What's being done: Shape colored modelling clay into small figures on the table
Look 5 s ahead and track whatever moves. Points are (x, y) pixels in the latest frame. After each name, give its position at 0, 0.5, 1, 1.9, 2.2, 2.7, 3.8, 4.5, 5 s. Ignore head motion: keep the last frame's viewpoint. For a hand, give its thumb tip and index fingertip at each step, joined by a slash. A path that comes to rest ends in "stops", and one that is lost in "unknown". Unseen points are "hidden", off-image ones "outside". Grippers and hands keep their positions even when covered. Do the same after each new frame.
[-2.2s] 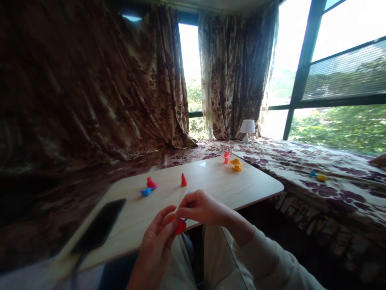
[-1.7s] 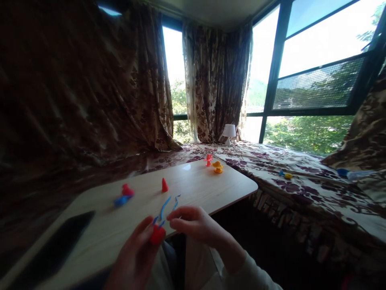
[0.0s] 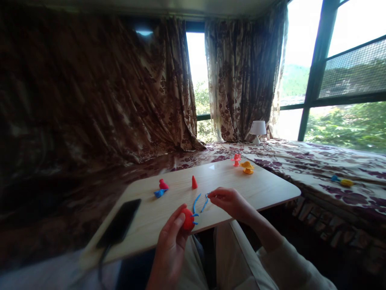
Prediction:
red clay ball with blue spikes: (188, 220) (178, 220) (182, 223) (185, 224) (184, 225) (182, 226) (183, 224) (184, 225) (187, 228)
thin blue clay strand: (205, 204) (203, 207) (209, 218) (201, 222) (197, 224) (201, 228) (199, 216) (202, 222) (204, 222)
left hand: (185, 215)/(184, 205) (174, 216)/(173, 206) (179, 218)/(178, 210) (182, 219)/(180, 211) (186, 219)/(180, 211) (184, 219)/(179, 211) (178, 218)/(178, 209) (178, 219)/(179, 210) (185, 219)/(180, 208)
right hand: (210, 200)/(207, 201) (199, 206)/(197, 201) (199, 206)/(195, 210) (188, 216)/(190, 220) (188, 218)/(189, 221) (195, 219)/(188, 222) (188, 209)/(186, 211) (188, 215)/(189, 218) (187, 214)/(190, 219)

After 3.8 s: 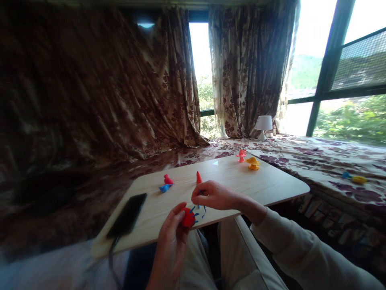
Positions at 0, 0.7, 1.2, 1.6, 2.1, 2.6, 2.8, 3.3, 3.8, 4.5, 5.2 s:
red clay ball with blue spikes: (188, 217) (189, 219) (193, 221) (192, 226) (186, 214) (185, 215) (185, 215) (185, 215) (187, 216) stops
thin blue clay strand: (204, 210) (208, 216) (209, 216) (212, 224) (203, 216) (200, 212) (202, 214) (206, 219) (208, 222) (209, 222) (211, 226)
left hand: (184, 211)/(184, 203) (184, 213)/(184, 204) (191, 213)/(186, 203) (193, 215)/(185, 201) (182, 213)/(181, 203) (180, 212)/(179, 203) (180, 212)/(179, 203) (182, 212)/(178, 202) (185, 211)/(179, 202) (190, 213)/(182, 201) (196, 215)/(186, 201)
right hand: (193, 203)/(191, 205) (194, 209)/(195, 212) (192, 208)/(195, 213) (194, 217)/(195, 220) (200, 208)/(191, 205) (202, 212)/(192, 206) (198, 209)/(194, 207) (195, 211)/(195, 218) (194, 212)/(197, 220) (194, 211)/(198, 220) (200, 215)/(200, 225)

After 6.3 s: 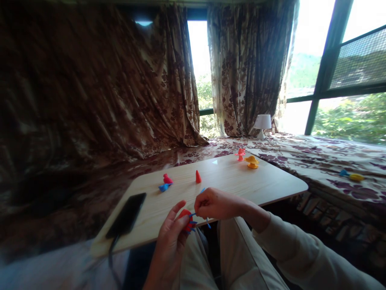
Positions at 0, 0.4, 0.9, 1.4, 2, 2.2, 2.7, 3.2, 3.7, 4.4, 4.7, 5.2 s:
red clay ball with blue spikes: (186, 221) (187, 219) (188, 220) (189, 220) (186, 218) (188, 217) (199, 223) (205, 227) (202, 222) stops
thin blue clay strand: (209, 223) (210, 218) (206, 219) (206, 219) (209, 229) (210, 233) (212, 243) (216, 228) (217, 229) (217, 228) (217, 229) (215, 234)
left hand: (189, 215)/(183, 201) (187, 213)/(182, 201) (188, 213)/(185, 201) (187, 213)/(184, 202) (181, 212)/(180, 203) (182, 213)/(181, 204) (195, 217)/(192, 203) (208, 222)/(196, 202) (202, 219)/(192, 200) (202, 218)/(193, 199) (203, 219)/(193, 200) (199, 219)/(190, 200)
right hand: (200, 213)/(196, 218) (194, 204)/(196, 213) (189, 211)/(192, 215) (189, 211)/(194, 214) (202, 211)/(203, 215) (196, 224)/(195, 222) (200, 227)/(201, 230) (206, 211)/(207, 222) (206, 212)/(206, 222) (205, 212)/(206, 221) (204, 212)/(204, 222) (206, 217)/(205, 221)

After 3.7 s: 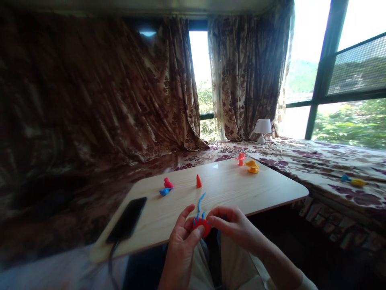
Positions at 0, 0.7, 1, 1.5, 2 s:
thin blue clay strand: (218, 234) (218, 233) (218, 234) (216, 239) (216, 223)
left hand: (203, 223)/(193, 205) (203, 223)/(194, 204) (204, 224)/(195, 205) (200, 223)/(191, 204) (196, 222)/(190, 207)
right hand: (207, 217)/(207, 227) (206, 217)/(207, 226) (205, 216)/(205, 226) (207, 221)/(206, 226) (215, 229)/(207, 211)

